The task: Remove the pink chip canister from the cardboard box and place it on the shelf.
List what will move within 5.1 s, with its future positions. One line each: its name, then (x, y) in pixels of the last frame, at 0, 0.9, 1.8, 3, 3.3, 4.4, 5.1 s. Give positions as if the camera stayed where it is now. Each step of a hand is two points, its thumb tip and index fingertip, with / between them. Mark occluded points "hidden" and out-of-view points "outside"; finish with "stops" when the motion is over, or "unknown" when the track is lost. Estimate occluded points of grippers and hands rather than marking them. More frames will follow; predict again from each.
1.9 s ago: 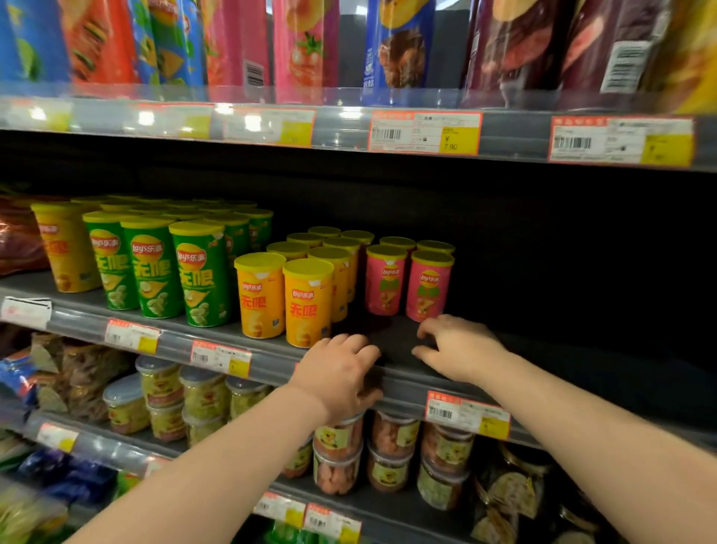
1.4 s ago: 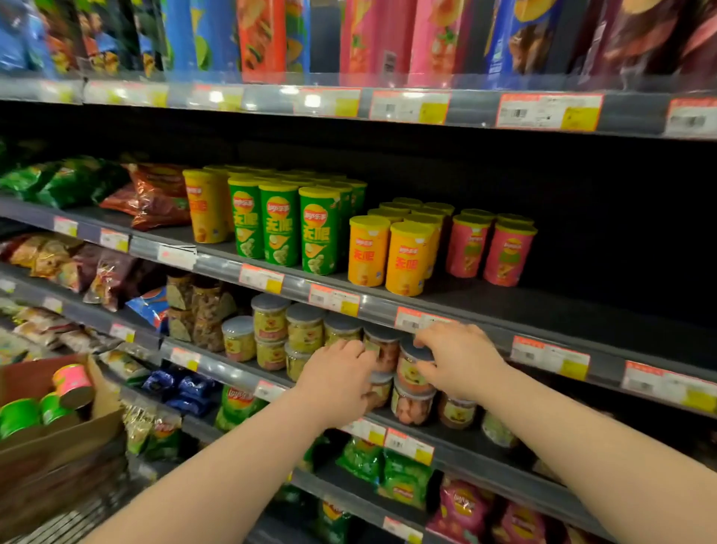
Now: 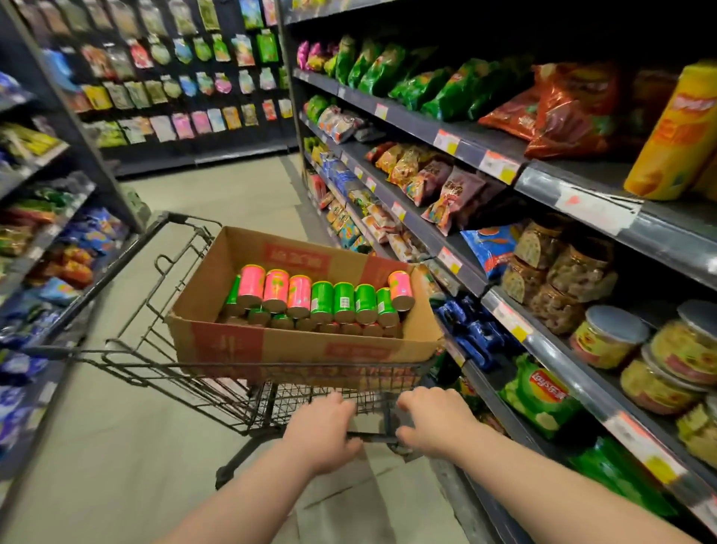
pink chip canister: (400, 289) (400, 289) (400, 289) (392, 292) (390, 293) (364, 283) (400, 320)
pink chip canister: (299, 295) (299, 295) (299, 295) (301, 292) (303, 296) (317, 280) (368, 305)
left hand: (360, 436)/(350, 414) (332, 323)/(328, 310) (304, 300)/(299, 293) (314, 295)/(289, 288) (313, 297)/(289, 288) (325, 279)/(311, 268) (375, 309)/(376, 286)
right hand: (394, 423)/(396, 399) (364, 319)/(369, 312) (386, 290)/(393, 285) (382, 300)/(401, 288) (382, 300)/(400, 287) (351, 287)/(377, 277) (380, 320)/(422, 313)

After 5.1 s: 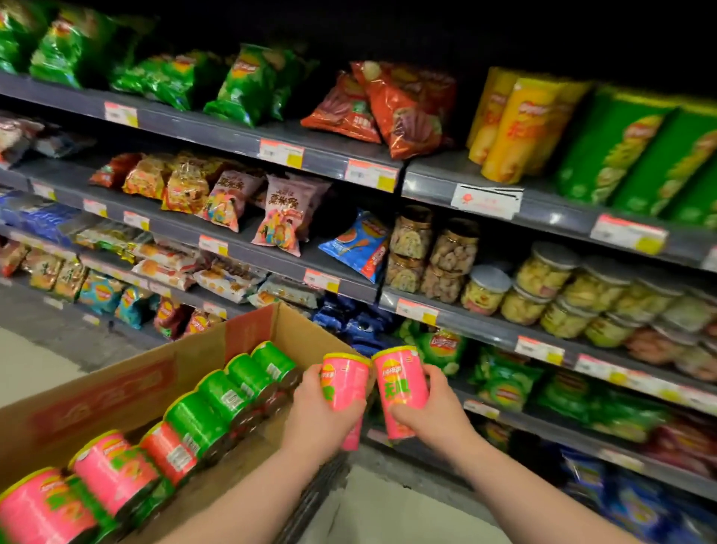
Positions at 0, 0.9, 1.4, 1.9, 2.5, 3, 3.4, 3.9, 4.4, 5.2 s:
pink chip canister: (402, 390) outside outside outside outside outside outside outside outside outside
pink chip canister: (344, 398) outside outside outside outside outside outside outside outside outside
left hand: (363, 398)/(327, 367) outside outside outside outside outside outside outside outside outside
right hand: (386, 407)/(410, 365) outside outside outside outside outside outside outside outside outside

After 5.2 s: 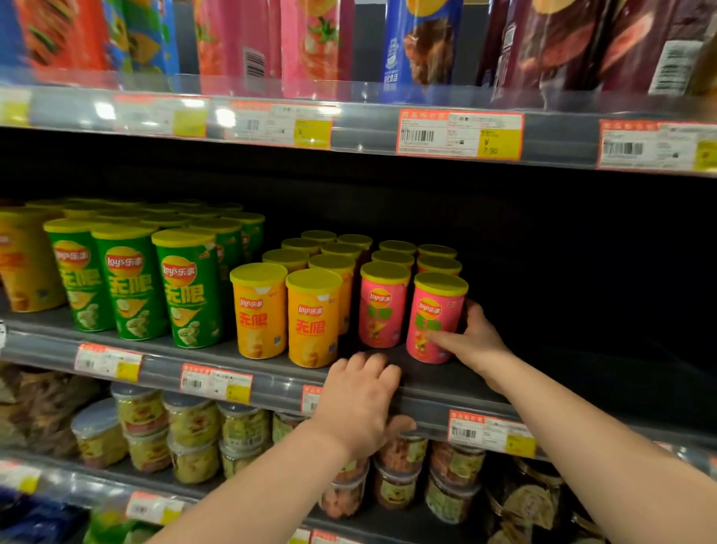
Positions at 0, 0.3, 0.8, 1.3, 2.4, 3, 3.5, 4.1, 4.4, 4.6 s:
left hand: (415, 411)/(398, 361) (415, 411)/(400, 359) (415, 412)/(400, 359) (390, 419)/(371, 399) outside outside unknown
right hand: (420, 332)/(450, 300) (424, 340)/(446, 309) (423, 339)/(447, 311) (407, 396)/(400, 371) outside outside outside outside outside outside

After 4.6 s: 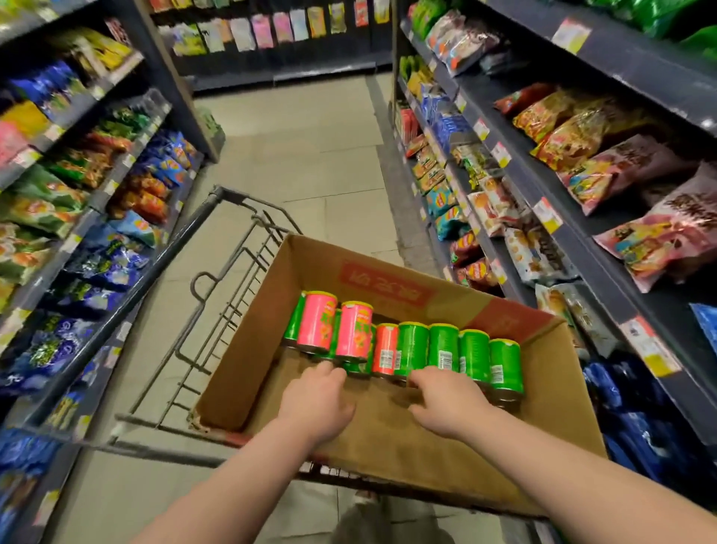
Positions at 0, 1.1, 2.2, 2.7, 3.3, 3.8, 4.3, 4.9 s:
pink chip canister: (317, 322) (321, 321) (455, 378) outside hidden hidden hidden hidden
pink chip canister: (354, 331) (354, 330) (500, 410) outside hidden hidden hidden hidden
left hand: (354, 397)/(345, 376) (336, 330)/(304, 306) (467, 399)/(461, 356) outside unknown
right hand: (409, 401)/(409, 382) (342, 341)/(363, 332) (480, 417)/(521, 420) outside unknown

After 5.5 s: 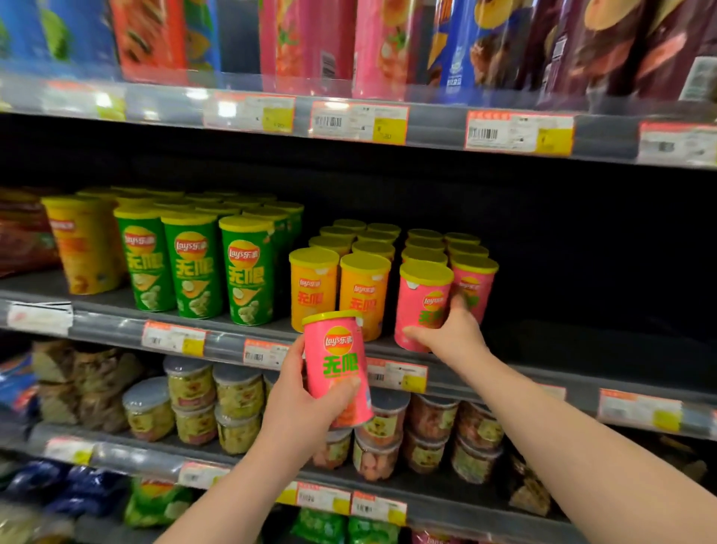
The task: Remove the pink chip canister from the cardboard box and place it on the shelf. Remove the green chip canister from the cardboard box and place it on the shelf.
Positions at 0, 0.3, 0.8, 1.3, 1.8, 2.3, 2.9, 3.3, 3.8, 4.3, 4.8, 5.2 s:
pink chip canister: (337, 369) (351, 367) (423, 350) (484, 313) (474, 314) (474, 314) (475, 311) (475, 311) hidden hidden hidden hidden
left hand: (356, 378)/(320, 334) (371, 375)/(335, 329) (447, 364)/(408, 304) (437, 367)/(415, 343) (414, 399)/(395, 381) (410, 412)/(395, 386) (402, 449)/(392, 420) (358, 497)/(341, 465) outside outside outside outside
right hand: (403, 329)/(436, 298) (396, 327)/(432, 297) (435, 322)/(439, 313) (473, 311)/(501, 277) (461, 335)/(491, 294) (467, 336)/(501, 298) (421, 438)/(414, 418) (382, 485)/(373, 462) outside outside outside outside

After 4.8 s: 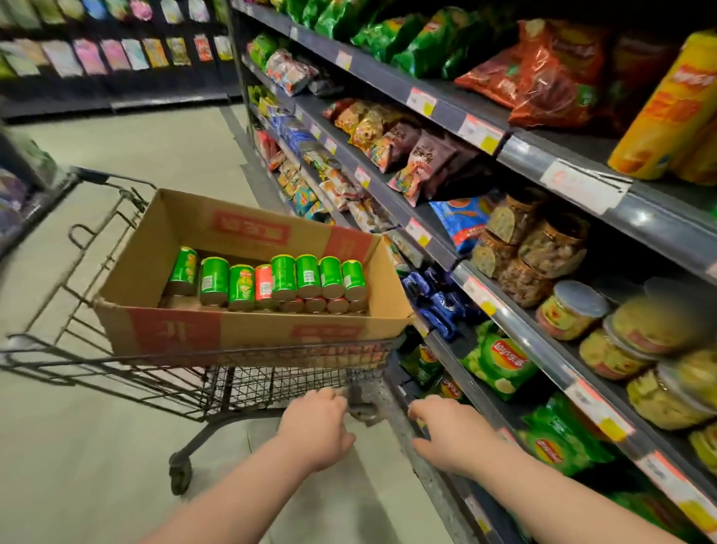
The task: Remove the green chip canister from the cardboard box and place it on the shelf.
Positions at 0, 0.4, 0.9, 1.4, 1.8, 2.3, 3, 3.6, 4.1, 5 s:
green chip canister: (285, 277) (285, 277) (285, 277) (285, 277) (285, 277) (285, 278) (273, 282) (280, 276) (320, 264) (477, 468)
green chip canister: (308, 276) (308, 276) (308, 276) (308, 276) (308, 276) (307, 275) (306, 277) (315, 274) (355, 271) (530, 543)
left hand: (352, 428)/(344, 402) (305, 380)/(292, 365) (309, 313)/(294, 306) (309, 297)/(296, 289) (285, 279)/(278, 269) (289, 277)/(271, 266) (284, 276)/(267, 277) (288, 270)/(274, 269) (327, 258)/(319, 258) (485, 485)/(483, 452)
right hand: (409, 431)/(406, 408) (351, 370)/(348, 354) (350, 300)/(343, 290) (347, 284)/(344, 279) (327, 273)/(329, 271) (306, 275)/(317, 269) (292, 273)/(319, 271) (304, 270)/(327, 269) (345, 267)/(368, 267) (508, 536)/outside

